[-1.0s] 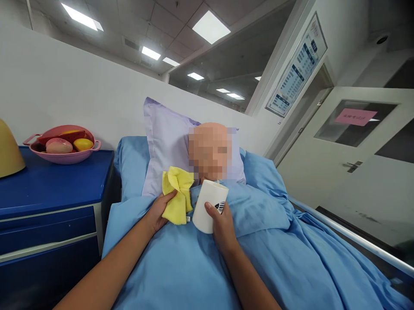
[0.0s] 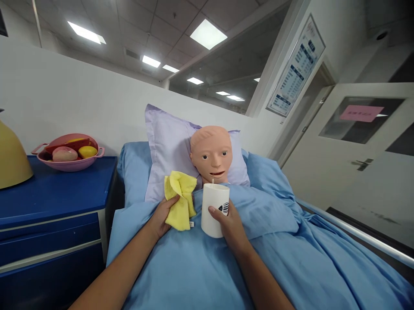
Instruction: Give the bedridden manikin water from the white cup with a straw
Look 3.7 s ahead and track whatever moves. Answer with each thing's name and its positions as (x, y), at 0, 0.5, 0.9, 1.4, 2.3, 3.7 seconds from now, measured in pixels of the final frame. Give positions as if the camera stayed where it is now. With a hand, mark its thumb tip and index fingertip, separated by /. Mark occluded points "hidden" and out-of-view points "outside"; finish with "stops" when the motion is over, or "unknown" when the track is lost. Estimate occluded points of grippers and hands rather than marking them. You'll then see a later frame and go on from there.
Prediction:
white cup with straw: (215, 209) (215, 210) (218, 208) (219, 208) (219, 208) (245, 205)
yellow cloth: (180, 199) (180, 199) (180, 199) (180, 199) (180, 200) (222, 189)
left hand: (181, 195)/(187, 193) (181, 195)/(186, 192) (180, 196)/(186, 193) (181, 195)/(186, 192) (181, 196)/(187, 193) (215, 196)/(226, 188)
right hand: (209, 205)/(211, 196) (209, 205)/(211, 195) (214, 202)/(214, 196) (214, 201)/(215, 195) (216, 202)/(214, 195) (244, 196)/(247, 194)

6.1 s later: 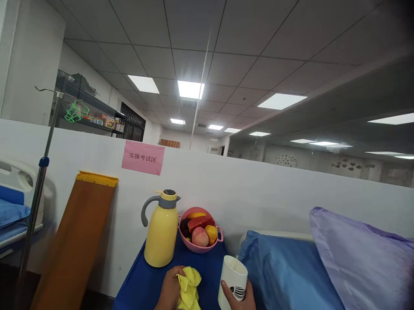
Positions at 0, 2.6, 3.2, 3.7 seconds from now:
white cup with straw: (233, 282) (216, 268) stops
left hand: (186, 280)/(185, 280) outside outside outside

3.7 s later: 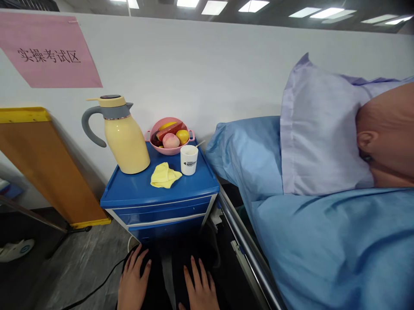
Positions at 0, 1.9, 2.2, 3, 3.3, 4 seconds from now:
white cup with straw: (189, 160) (188, 166) (182, 175) (144, 192) (140, 195) (140, 210)
yellow thermos jug: (125, 137) (125, 149) (101, 151) outside outside outside
left hand: (148, 262)/(148, 251) (86, 121)/(94, 131) (40, 91)/(54, 112) unknown
right hand: (185, 304)/(182, 266) (179, 170)/(190, 160) (172, 186)/(184, 170) (73, 288)/(121, 208) outside/(110, 217) unknown

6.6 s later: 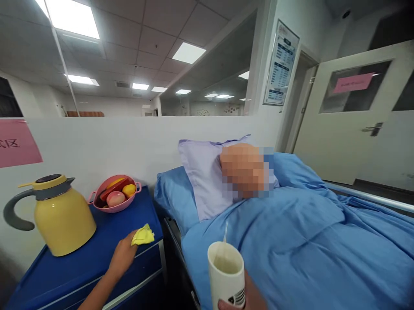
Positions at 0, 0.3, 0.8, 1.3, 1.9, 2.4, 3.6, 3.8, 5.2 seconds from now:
white cup with straw: (226, 276) (269, 239) (271, 217) (274, 218) (273, 217) (278, 217) (290, 215) (297, 215) (295, 214)
yellow cloth: (143, 235) (177, 236) (217, 221) (222, 216) (223, 218) (223, 219) (249, 192) (272, 186) (257, 193)
left hand: (137, 242)/(141, 232) (180, 235)/(179, 227) (222, 219)/(218, 212) (226, 216)/(225, 209) (226, 219)/(224, 212) (226, 220)/(225, 212) (268, 201)/(261, 187) (287, 197)/(290, 186) (281, 206)/(285, 198)
right hand: (222, 291)/(223, 255) (261, 240)/(259, 222) (267, 219)/(263, 206) (270, 220)/(264, 208) (271, 217)/(263, 208) (276, 214)/(268, 208) (285, 214)/(285, 202) (292, 210)/(292, 200) (290, 211)/(291, 200)

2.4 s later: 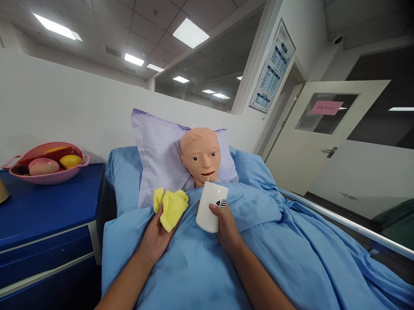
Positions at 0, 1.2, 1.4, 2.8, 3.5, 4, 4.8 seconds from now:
white cup with straw: (212, 207) (224, 206) (230, 208) (228, 206) (217, 207) (208, 210) (209, 208)
yellow cloth: (171, 207) (203, 181) (230, 178) (215, 184) (198, 190) (176, 202) (176, 204)
left hand: (162, 205)/(169, 198) (201, 187)/(201, 172) (222, 186)/(229, 175) (215, 196)/(222, 188) (194, 197)/(197, 184) (172, 201)/(177, 195) (171, 204)/(174, 196)
right hand: (209, 203)/(207, 198) (218, 204)/(225, 193) (225, 201)/(233, 193) (222, 202)/(230, 192) (210, 207)/(216, 196) (202, 211)/(206, 199) (205, 207)/(207, 199)

